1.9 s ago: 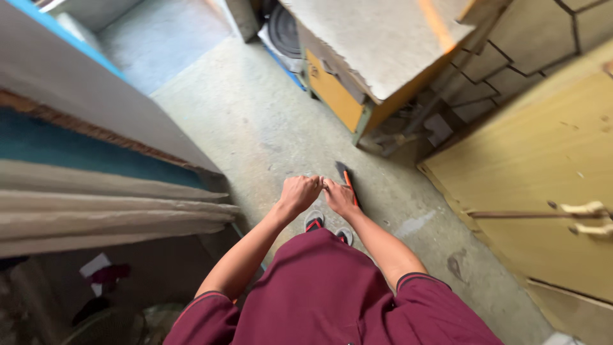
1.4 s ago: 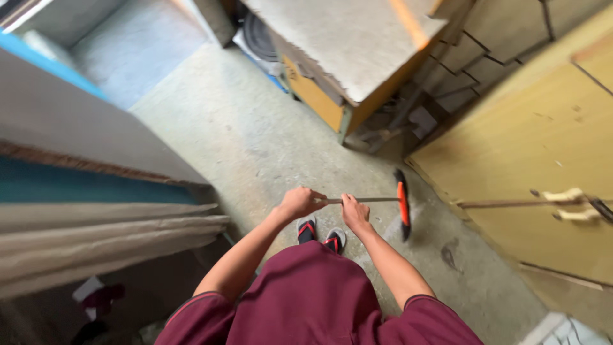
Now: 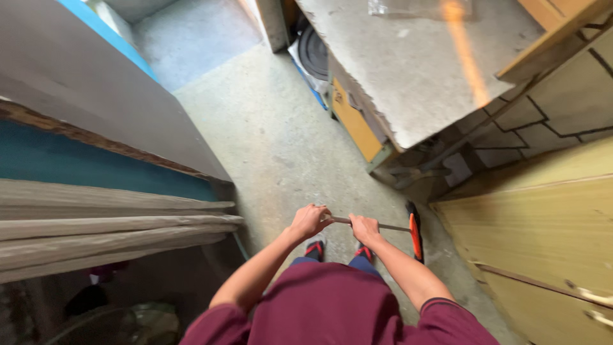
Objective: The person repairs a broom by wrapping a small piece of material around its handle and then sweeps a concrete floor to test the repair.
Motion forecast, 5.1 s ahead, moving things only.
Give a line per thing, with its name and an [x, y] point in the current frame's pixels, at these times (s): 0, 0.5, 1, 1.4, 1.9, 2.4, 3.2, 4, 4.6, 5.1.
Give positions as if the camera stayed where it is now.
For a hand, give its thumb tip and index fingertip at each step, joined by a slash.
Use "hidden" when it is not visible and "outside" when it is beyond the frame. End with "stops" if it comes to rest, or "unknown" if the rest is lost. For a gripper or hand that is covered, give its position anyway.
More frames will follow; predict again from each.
broom with orange head and black bristles: [412, 230] [447, 235] [416, 229] [454, 247] [415, 236] [342, 201] [360, 256] outside outside outside
left hand: [333, 221]/[329, 215] [394, 228]/[390, 228] [350, 232]/[346, 231] [374, 227]/[373, 227] [355, 228]/[351, 228] [294, 219]/[288, 219] [303, 242]/[305, 234] [412, 337]/[412, 326] [377, 327]/[372, 318] [370, 328]/[375, 327]
right hand: [348, 221]/[349, 218] [403, 229]/[405, 225] [355, 233]/[357, 229] [384, 232]/[389, 230] [363, 230]/[368, 227] [306, 215]/[308, 209] [314, 244]/[321, 242] [412, 340]/[416, 336] [374, 317]/[379, 312] [384, 331]/[390, 327]

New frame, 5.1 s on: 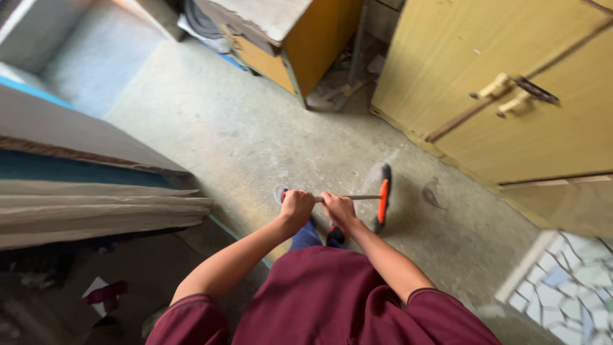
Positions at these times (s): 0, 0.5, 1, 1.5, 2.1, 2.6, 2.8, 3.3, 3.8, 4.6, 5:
broom with orange head and black bristles: [382, 197] [414, 215] [345, 184] [410, 227] [336, 180] [383, 186] [387, 195] [324, 171] [388, 203] [383, 212] [390, 212]
left hand: [303, 205]/[309, 203] [334, 217]/[333, 216] [283, 202]/[285, 204] [328, 213]/[321, 214] [278, 205]/[276, 209] [296, 194]/[286, 197] [309, 196]/[303, 199] [269, 184]/[261, 194] [323, 198]/[317, 201] [320, 204]/[313, 207] [327, 214]/[335, 216]
right hand: [320, 204]/[324, 199] [351, 214]/[355, 209] [302, 198]/[304, 193] [350, 213]/[351, 213] [299, 198]/[298, 192] [324, 195]/[326, 190] [335, 199]/[337, 192] [288, 188]/[289, 180] [345, 202]/[347, 198] [342, 203]/[344, 204] [340, 202]/[341, 209]

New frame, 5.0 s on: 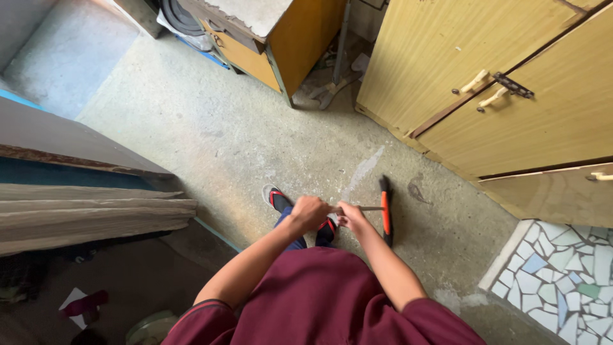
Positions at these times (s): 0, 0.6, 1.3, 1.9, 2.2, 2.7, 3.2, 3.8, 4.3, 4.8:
broom with orange head and black bristles: [384, 208] [389, 196] [418, 208] [421, 230] [389, 214] [365, 210] [352, 204] [361, 171] [387, 183] [347, 178]
left hand: [322, 212]/[330, 213] [320, 210]/[317, 210] [326, 195]/[322, 198] [353, 217]/[346, 218] [328, 206]/[325, 208] [313, 202]/[309, 206] [317, 195]/[307, 197] [321, 160]/[312, 163] [321, 187]/[316, 190] [294, 195]/[287, 203]
right hand: [335, 200]/[335, 207] [336, 196]/[336, 202] [338, 191]/[340, 199] [365, 208]/[366, 214] [337, 200]/[337, 207] [323, 196]/[321, 200] [321, 188]/[318, 191] [331, 159]/[331, 160] [340, 176]/[343, 181] [305, 185]/[309, 188]

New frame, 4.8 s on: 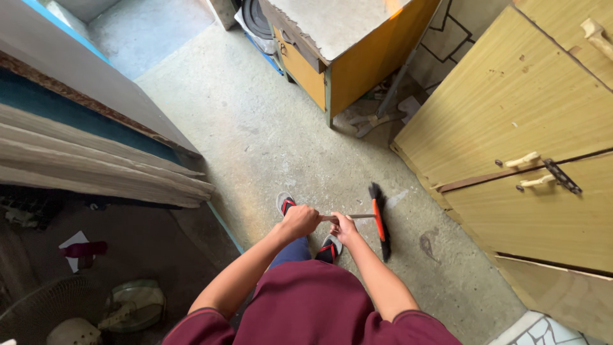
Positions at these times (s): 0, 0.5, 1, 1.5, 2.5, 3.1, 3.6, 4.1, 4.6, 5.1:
broom with orange head and black bristles: [376, 216] [441, 245] [379, 233] [414, 265] [380, 241] [426, 271] [381, 236] [386, 229] [428, 252] [389, 211]
left hand: [320, 218]/[311, 223] [356, 216]/[356, 214] [334, 217]/[325, 222] [348, 218]/[341, 221] [336, 217]/[326, 224] [367, 243]/[363, 236] [336, 215]/[335, 211] [346, 225]/[338, 217] [358, 220]/[349, 219] [319, 209]/[310, 212]
right hand: [331, 210]/[334, 214] [378, 212]/[378, 220] [342, 214]/[341, 219] [362, 223]/[360, 230] [341, 216]/[340, 220] [379, 236]/[377, 242] [337, 212]/[335, 217] [346, 217]/[345, 215] [369, 222]/[368, 222] [331, 202]/[335, 201]

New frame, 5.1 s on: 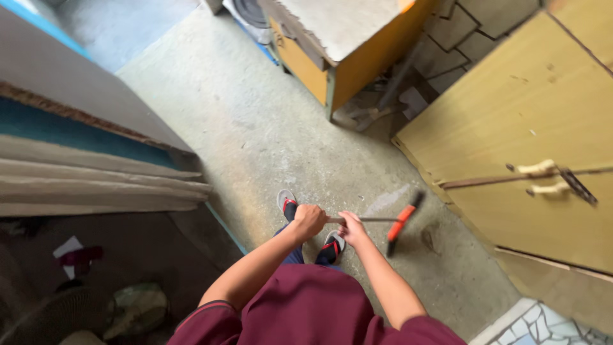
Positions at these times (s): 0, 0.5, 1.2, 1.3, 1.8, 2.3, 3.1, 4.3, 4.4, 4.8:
broom with orange head and black bristles: [399, 220] [371, 200] [469, 291] [453, 284] [413, 266] [411, 263] [408, 258] [416, 266] [427, 279] [432, 281]
left hand: [327, 218]/[317, 221] [297, 202]/[286, 208] [387, 246]/[374, 239] [384, 245]/[374, 240] [357, 240]/[350, 238] [355, 240]/[345, 237] [362, 211]/[347, 217] [373, 238]/[355, 242] [373, 244]/[359, 246] [384, 252]/[370, 253]
right hand: [339, 210]/[342, 209] [309, 196]/[311, 196] [404, 244]/[400, 247] [400, 245]/[397, 246] [364, 249]/[367, 236] [363, 247]/[366, 234] [360, 227]/[363, 222] [369, 236]/[371, 236] [374, 244]/[378, 244] [382, 254]/[386, 247]

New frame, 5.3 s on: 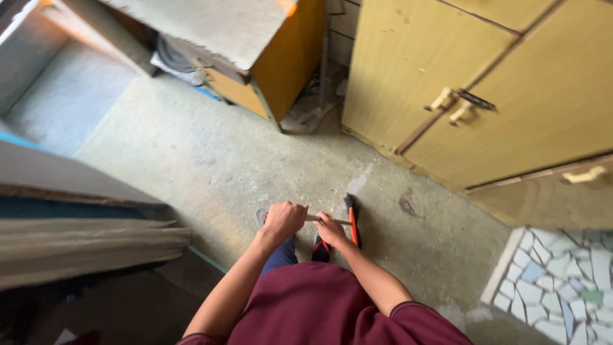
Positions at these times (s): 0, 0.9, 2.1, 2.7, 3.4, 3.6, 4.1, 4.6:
broom with orange head and black bristles: [352, 223] [394, 237] [293, 199] [319, 224] [301, 212] [263, 195] [151, 144] [215, 177]
left hand: [307, 209]/[296, 218] [331, 237]/[326, 237] [246, 191]/[244, 193] [267, 217]/[265, 213] [257, 201]/[254, 202] [223, 182]/[219, 188] [112, 144]/[112, 157] [159, 154]/[159, 161]
right hand: [314, 220]/[317, 216] [347, 236]/[358, 229] [258, 202]/[264, 195] [274, 223]/[282, 215] [266, 208]/[286, 196] [230, 191]/[245, 180] [150, 160]/[156, 158] [199, 177]/[207, 175]

